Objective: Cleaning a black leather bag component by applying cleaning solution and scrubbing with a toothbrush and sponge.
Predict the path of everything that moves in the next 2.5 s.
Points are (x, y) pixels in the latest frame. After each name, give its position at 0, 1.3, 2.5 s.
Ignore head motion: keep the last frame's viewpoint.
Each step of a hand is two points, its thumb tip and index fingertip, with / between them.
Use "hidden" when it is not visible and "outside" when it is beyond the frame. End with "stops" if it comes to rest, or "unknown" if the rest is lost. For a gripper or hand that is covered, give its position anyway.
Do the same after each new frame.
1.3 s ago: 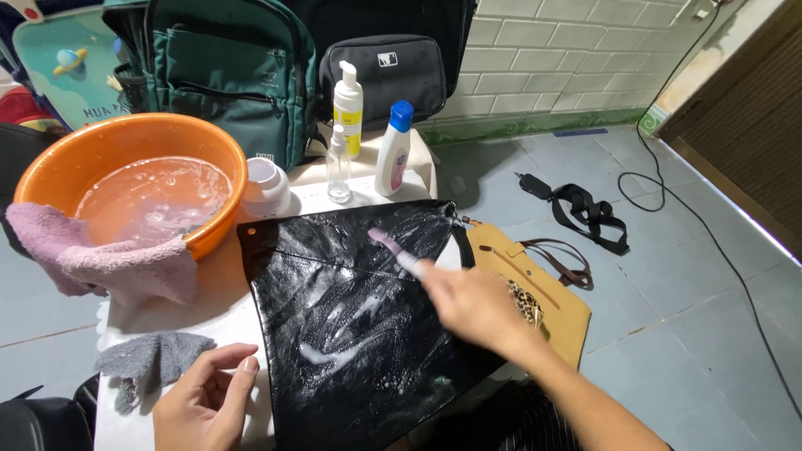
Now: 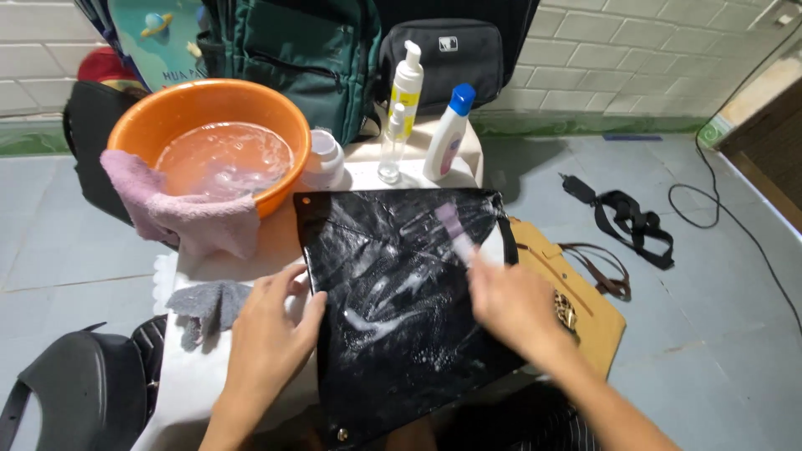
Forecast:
pink and white toothbrush: (461, 242) (355, 243) (390, 227)
left hand: (320, 300)/(305, 272) (320, 252)/(302, 233) (322, 257)/(302, 242)
right hand: (472, 277)/(468, 268) (385, 259)/(379, 253) (396, 269)/(390, 254)

